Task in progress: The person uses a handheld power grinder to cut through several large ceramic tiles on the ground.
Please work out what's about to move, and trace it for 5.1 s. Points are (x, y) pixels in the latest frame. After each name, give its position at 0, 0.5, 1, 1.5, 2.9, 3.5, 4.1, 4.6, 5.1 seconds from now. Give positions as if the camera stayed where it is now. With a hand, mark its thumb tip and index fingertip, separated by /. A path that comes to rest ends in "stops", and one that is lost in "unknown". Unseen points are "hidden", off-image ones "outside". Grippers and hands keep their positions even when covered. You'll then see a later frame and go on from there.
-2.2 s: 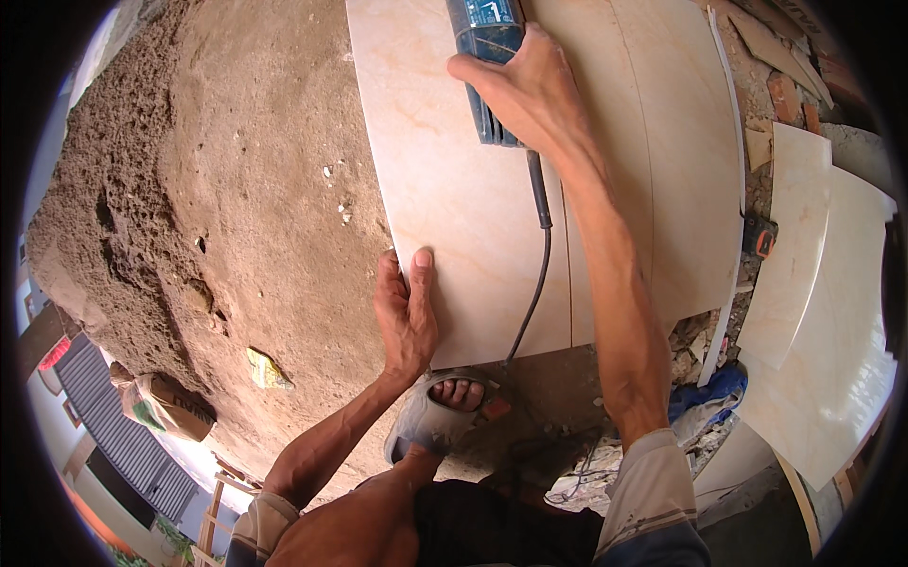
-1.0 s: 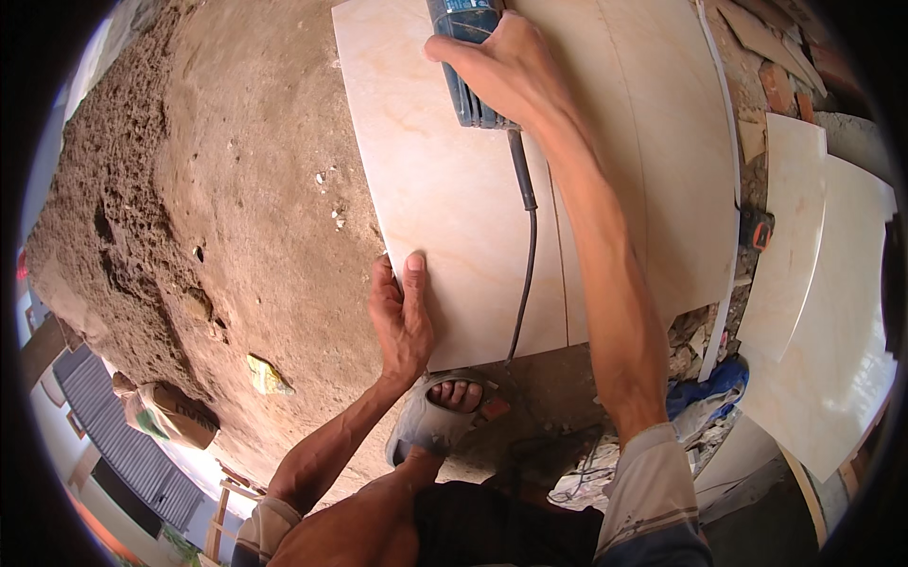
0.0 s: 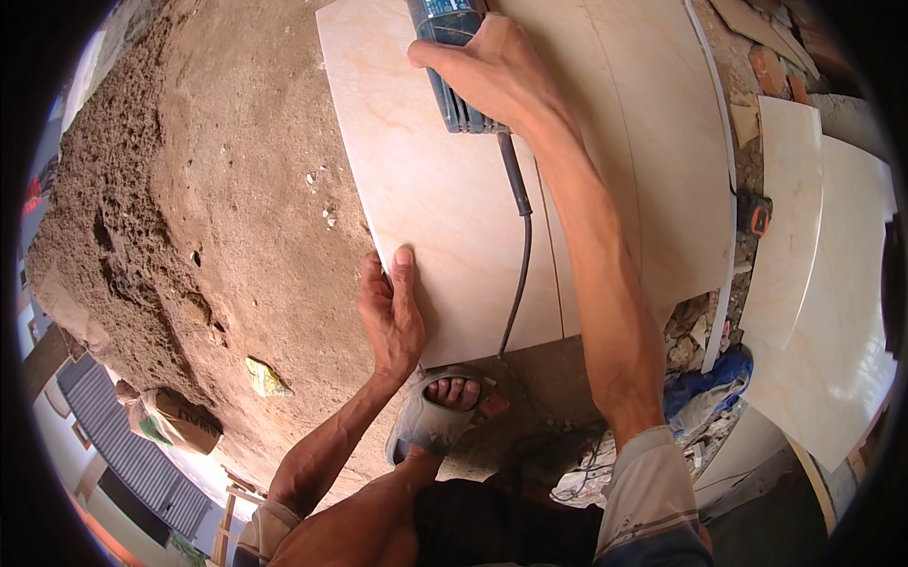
blue angle grinder: (450, 28) (450, 34) (455, 45) (459, 52) (469, 77) (473, 90) (477, 97) (485, 107) (487, 114)
right hand: (419, 47)/(455, 68) (421, 52)/(458, 78) (423, 63)/(461, 86) (429, 75)/(462, 94) (438, 107)/(477, 123) (444, 119)/(488, 124) (449, 130)/(491, 131) (454, 152)/(492, 161) (457, 165)/(489, 183)

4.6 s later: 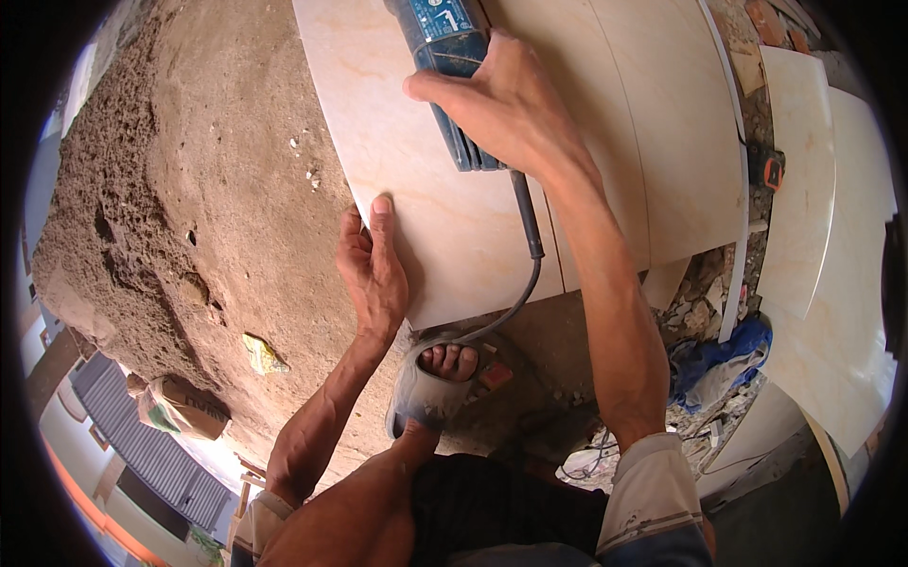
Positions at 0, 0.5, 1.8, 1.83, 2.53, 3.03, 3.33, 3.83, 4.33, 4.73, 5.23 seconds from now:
blue angle grinder: (450, 43) (452, 49) (460, 75) (460, 75) (465, 91) (470, 100) (470, 106) (473, 112) (476, 117) (478, 123) (482, 135)
right hand: (419, 88)/(465, 98) (425, 103)/(463, 121) (426, 130)/(465, 132) (426, 130)/(465, 132) (433, 144)/(470, 148) (449, 160)/(483, 162) (451, 166)/(485, 167) (454, 174)/(488, 171) (446, 179)/(481, 165) (451, 185)/(483, 169) (460, 202)/(496, 177)

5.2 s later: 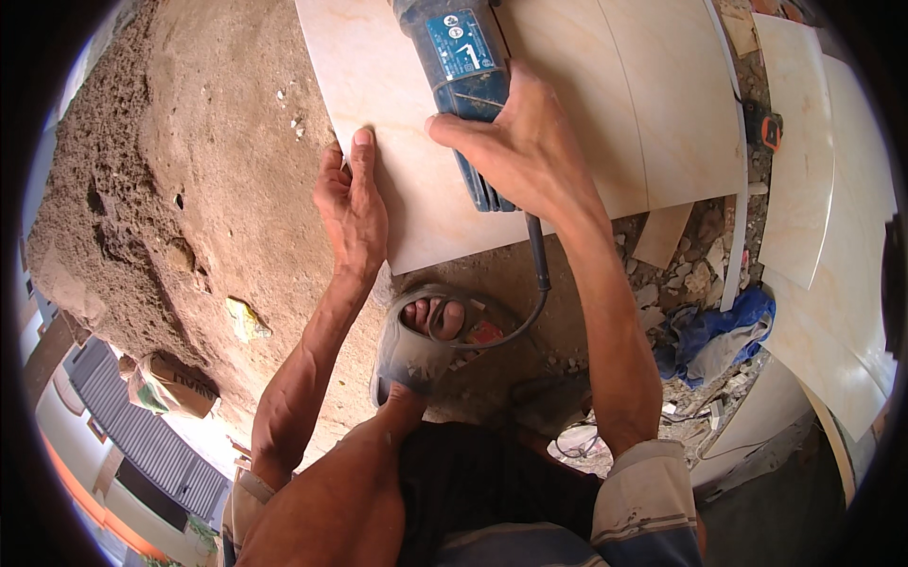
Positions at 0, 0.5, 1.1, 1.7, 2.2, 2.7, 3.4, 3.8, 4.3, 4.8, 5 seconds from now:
blue angle grinder: (465, 65) (468, 74) (475, 90) (479, 103) (478, 104) (483, 112) (491, 135) (493, 137) (496, 146) (504, 172) (500, 160)
right hand: (441, 127)/(481, 111) (447, 136)/(490, 113) (458, 154)/(497, 134) (459, 166)/(499, 145) (452, 168)/(491, 152) (463, 179)/(502, 156) (469, 204)/(505, 180) (471, 209)/(504, 183) (471, 213)/(504, 186) (481, 238)/(513, 207) (478, 231)/(511, 200)

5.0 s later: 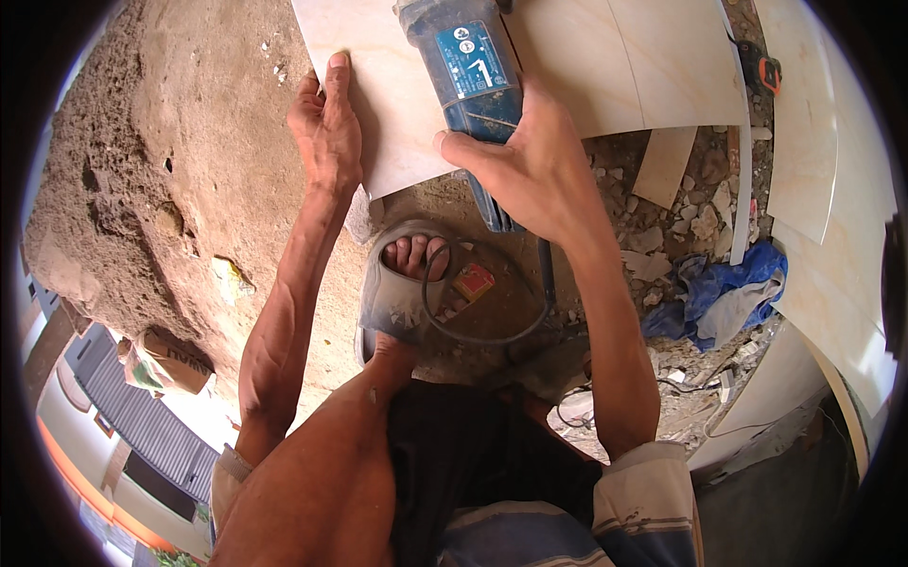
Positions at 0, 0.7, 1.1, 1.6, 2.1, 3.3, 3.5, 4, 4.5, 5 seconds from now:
blue angle grinder: (474, 72) (479, 82) (486, 96) (486, 106) (487, 111) (495, 139) (495, 129) (505, 170) (500, 151) (513, 183)
left hand: (340, 59)/(347, 71) (339, 55)/(346, 73) (341, 56)/(348, 74) (331, 31)/(333, 43) (329, 24)/(333, 27) (323, 25)/(335, 16) (330, 22)/(335, 16) (323, 25)/(334, 16) stops
right hand: (453, 142)/(491, 117) (455, 152)/(491, 126) (458, 170)/(502, 139) (461, 183)/(503, 146) (462, 185)/(502, 145) (471, 215)/(505, 172) (472, 206)/(512, 165) (485, 248)/(517, 200) (479, 230)/(510, 181) (491, 263)/(525, 212)

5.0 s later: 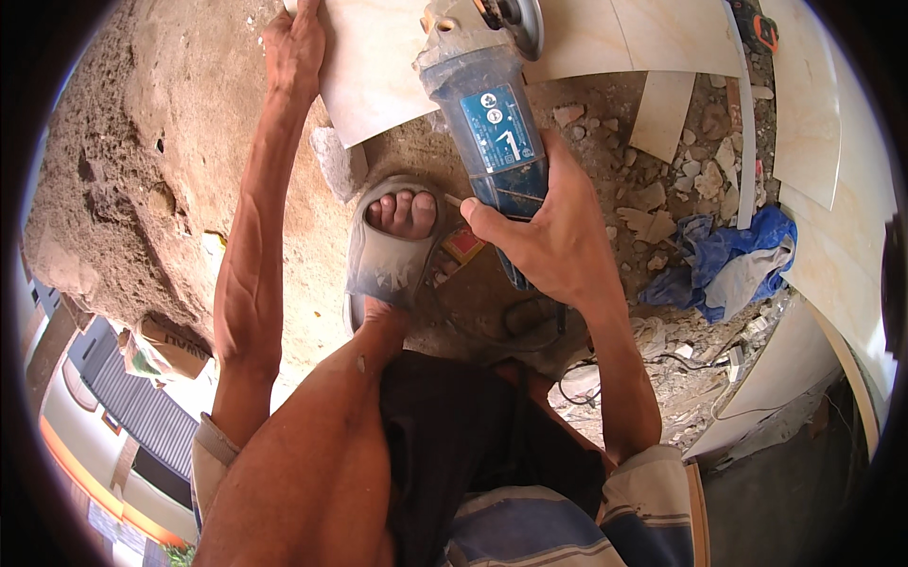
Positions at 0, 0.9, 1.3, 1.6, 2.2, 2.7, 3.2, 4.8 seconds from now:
blue angle grinder: (495, 122) (507, 164) (512, 184) (509, 180) (488, 105) (487, 99) (455, 99) (414, 119)
narrow beige tile strip: (376, 16) (387, 17) (387, 19) (381, 12) (382, 7) (377, 6) (355, 24) (308, 43)
left hand: outside outside/(301, 4) outside outside outside outside (298, 12)/(304, 26) (239, 13)/(258, 22)
right hand: (473, 205)/(511, 155) (486, 245)/(523, 193) (492, 266)/(523, 209) (491, 263)/(521, 206) (466, 182)/(499, 135) (467, 181)/(505, 128) (441, 181)/(491, 121) (405, 214)/(440, 148)

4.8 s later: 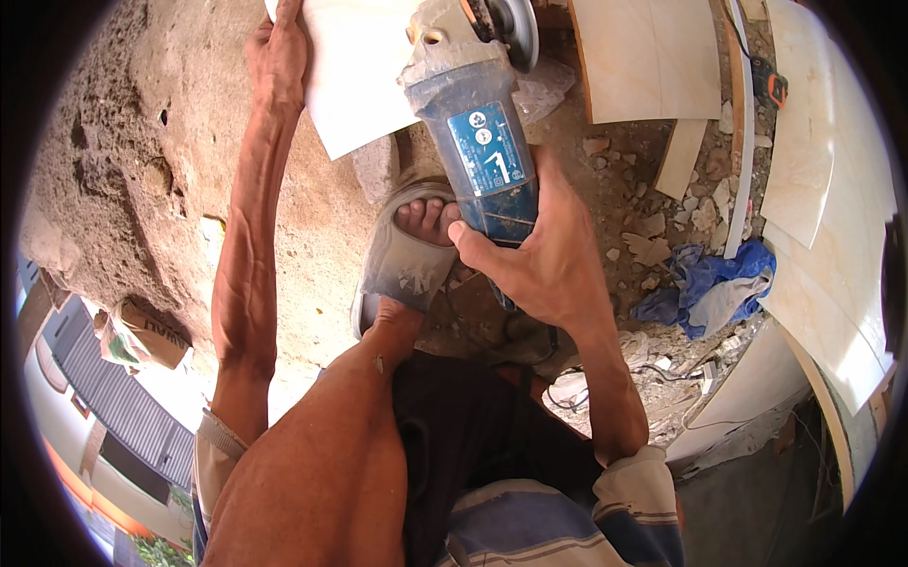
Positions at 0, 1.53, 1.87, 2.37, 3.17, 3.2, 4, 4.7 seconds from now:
blue angle grinder: (480, 136) (599, 126) (771, 108) (843, 182) (820, 293) (821, 293) (879, 345) (883, 235)
narrow beige tile strip: (357, 31) (250, 94) (246, 111) (234, 111) stops
large beige ceramic tile: (645, 26) (645, 26) (645, 26) (645, 26) outside outside hidden outside
left hand: outside (204, 123)/(217, 121) (212, 143)/(220, 151) (235, 57)/(215, 48) (706, 13)/outside (711, 11)/outside unknown
right hand: (462, 227)/(497, 167) (550, 258)/(602, 171) (690, 223)/(746, 144) (792, 248)/(816, 203) (780, 326)/(788, 305) (781, 327)/(788, 307) (857, 377)/(851, 319) (844, 292)/(837, 239)

